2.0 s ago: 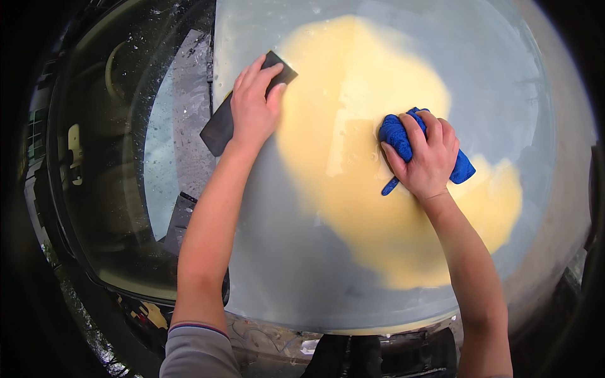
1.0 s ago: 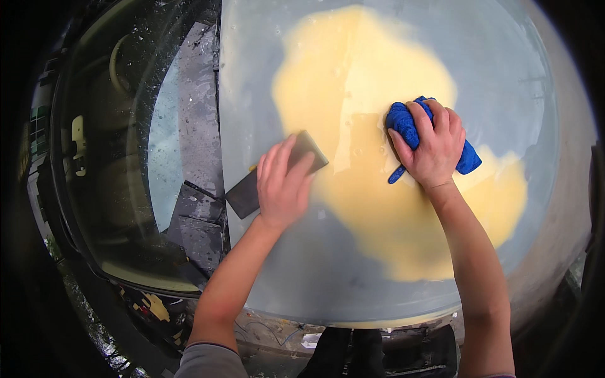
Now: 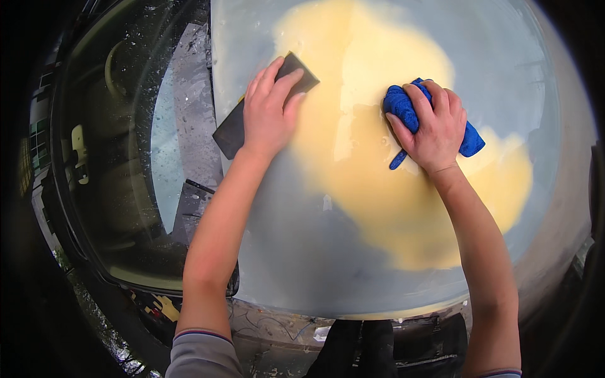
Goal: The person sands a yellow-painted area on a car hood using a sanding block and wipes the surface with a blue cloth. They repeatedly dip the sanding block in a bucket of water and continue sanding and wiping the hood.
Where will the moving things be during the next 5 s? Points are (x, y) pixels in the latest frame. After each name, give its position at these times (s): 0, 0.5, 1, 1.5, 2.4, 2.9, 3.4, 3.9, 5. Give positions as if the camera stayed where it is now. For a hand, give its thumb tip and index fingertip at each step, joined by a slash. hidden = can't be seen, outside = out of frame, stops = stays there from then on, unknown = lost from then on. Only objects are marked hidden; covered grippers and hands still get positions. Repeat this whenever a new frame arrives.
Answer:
black sanding block: (266, 105) (264, 160) (249, 93) (254, 126) (264, 124) (272, 119) (267, 171) (260, 111) (265, 62)
left hand: (295, 96)/(294, 75) (292, 140)/(289, 120) (281, 70)/(274, 49) (282, 111)/(278, 90) (297, 113)/(295, 92) (307, 105)/(304, 81) (293, 153)/(289, 133) (288, 83)/(280, 63) (303, 45)/(303, 26)

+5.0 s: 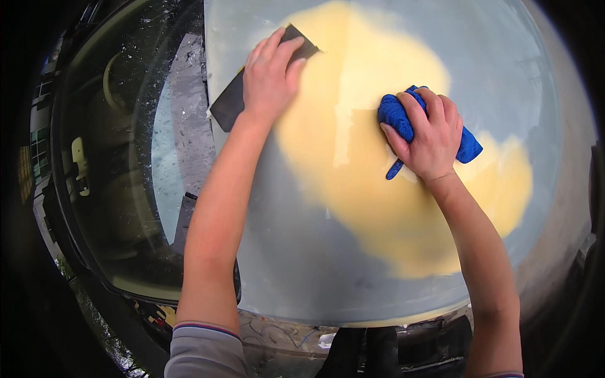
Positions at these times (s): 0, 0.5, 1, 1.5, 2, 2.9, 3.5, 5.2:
black sanding block: (263, 77) (227, 52) (247, 72) (257, 105) (356, 287) stops
blue cloth: (423, 127) (410, 124) (417, 124) (422, 130) (427, 132) (311, 13) (438, 216) (449, 224)
left hand: (299, 60)/(298, 40) (259, 22)/(254, 8) (279, 47)/(272, 29) (290, 83)/(284, 64) (352, 264)/(346, 249) (255, 200)/(251, 207) (255, 194)/(252, 203) (249, 198)/(246, 207)
right hand: (387, 123)/(398, 100) (377, 118)/(386, 94) (383, 122)/(391, 97) (390, 120)/(399, 96) (390, 132)/(408, 88) (289, 19)/(302, 4) (419, 225)/(432, 199) (326, 69)/(354, 35)

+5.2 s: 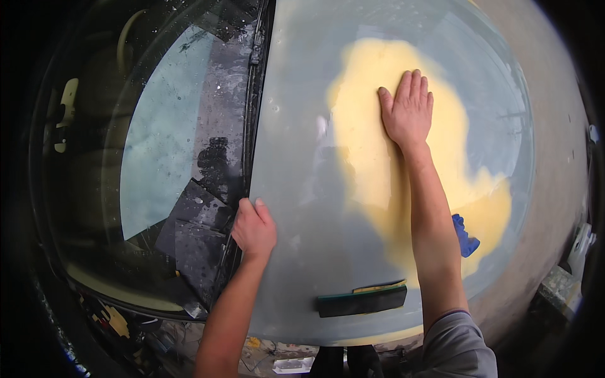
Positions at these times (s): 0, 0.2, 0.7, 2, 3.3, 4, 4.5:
black sanding block: (361, 301) (361, 301) (361, 301) (361, 301) (385, 312) (427, 317) (395, 241)
blue cloth: (463, 237) (463, 237) (463, 237) (463, 237) (463, 237) (434, 212) (440, 172)
left hand: (259, 200)/(250, 210) (261, 200)/(252, 209) (259, 198)/(252, 207) (257, 194)/(249, 204) (398, 305)/(404, 298) (435, 226)/(437, 218) (455, 177)/(439, 156)
right hand: (374, 91)/(402, 70) (293, 108)/(323, 75) (294, 135)/(308, 93) (340, 162)/(357, 121) (410, 296)/(407, 284) (419, 317)/(435, 298) (361, 219)/(356, 208)

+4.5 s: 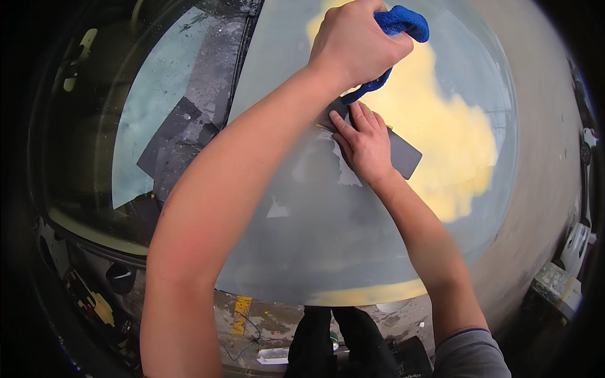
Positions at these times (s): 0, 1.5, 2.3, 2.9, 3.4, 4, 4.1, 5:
black sanding block: (372, 140) (356, 77) (348, 72) (345, 35) (353, 47) (344, 12) (341, 41) (340, 23)
blue cloth: (389, 38) (263, 102) (263, 104) (273, 101) (266, 105) (277, 100) (264, 107) (273, 102)
left hand: (400, 33)/(384, 26) (263, 119)/(257, 89) (264, 120)/(257, 91) (271, 123)/(264, 92) (266, 123)/(259, 90) (276, 120)/(270, 88) (265, 124)/(257, 93) (275, 121)/(266, 87)
right hand: (339, 128)/(333, 114) (344, 94)/(333, 79) (338, 86)/(324, 73) (332, 46)/(319, 30) (343, 58)/(325, 45) (334, 26)/(315, 14) (337, 57)/(316, 43) (332, 38)/(312, 24)

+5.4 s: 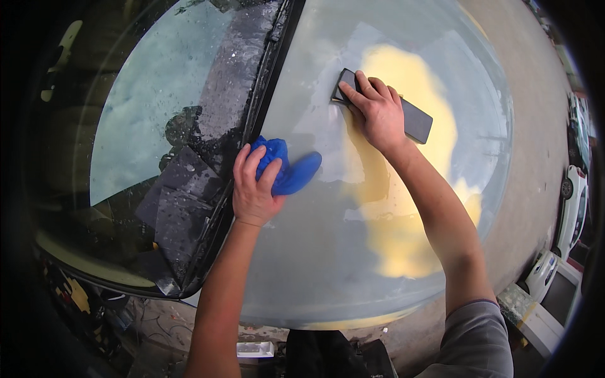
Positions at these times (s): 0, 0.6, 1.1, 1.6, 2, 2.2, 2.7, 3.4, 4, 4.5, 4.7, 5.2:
black sanding block: (383, 106) (382, 132) (381, 105) (385, 74) (380, 85) (382, 186) (375, 178) (385, 162) (384, 133) (378, 156) (381, 127) (378, 142)
blue cloth: (283, 167) (273, 171) (280, 167) (295, 162) (289, 163) (277, 167) (274, 165) (411, 121) (292, 144) (280, 145) (289, 142) (283, 145)
left hand: (278, 182)/(280, 159) (271, 183)/(272, 162) (277, 180)/(278, 159) (290, 176)/(293, 154) (280, 180)/(286, 155) (275, 181)/(275, 160) (274, 177)/(272, 154) (410, 121)/(403, 92) (289, 150)/(289, 133) (280, 152)/(272, 134) (291, 148)/(284, 129) (287, 155)/(275, 136)
right hand: (360, 106)/(344, 85) (360, 130)/(347, 114) (358, 104)/(340, 84) (354, 66)/(343, 49) (349, 79)/(337, 57) (365, 191)/(351, 179) (347, 170)/(339, 153) (354, 152)/(344, 134) (353, 122)/(344, 101) (352, 150)/(341, 131) (355, 119)/(342, 96) (351, 137)/(340, 113)

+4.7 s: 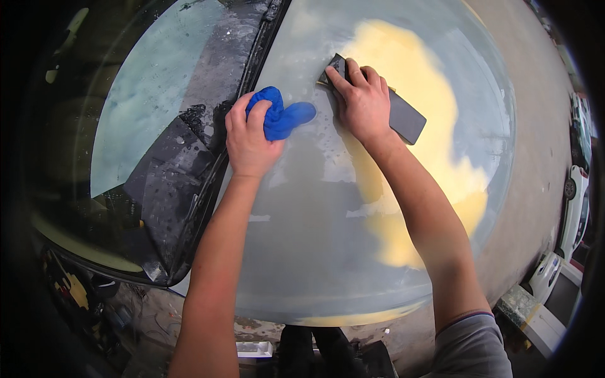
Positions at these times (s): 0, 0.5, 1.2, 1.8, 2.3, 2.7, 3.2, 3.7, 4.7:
black sanding block: (372, 99) (370, 115) (376, 75) (381, 109) (381, 64) (373, 62) (372, 76) (371, 135) (373, 71)
blue cloth: (276, 113) (271, 118) (284, 117) (270, 123) (280, 120) (279, 122) (276, 122) (268, 125) (278, 122)
left hand: (279, 122)/(270, 99) (275, 129)/(262, 107) (287, 127)/(276, 101) (269, 133)/(261, 108) (282, 131)/(273, 104) (281, 132)/(272, 106) (278, 132)/(270, 109) (268, 133)/(260, 110) (278, 133)/(272, 106)
right hand: (345, 93)/(330, 69) (342, 111)/(329, 85) (351, 75)/(334, 51) (360, 111)/(342, 94) (356, 58)/(340, 38) (348, 56)/(333, 35) (347, 72)/(331, 50) (350, 141)/(334, 128) (350, 71)/(331, 51)

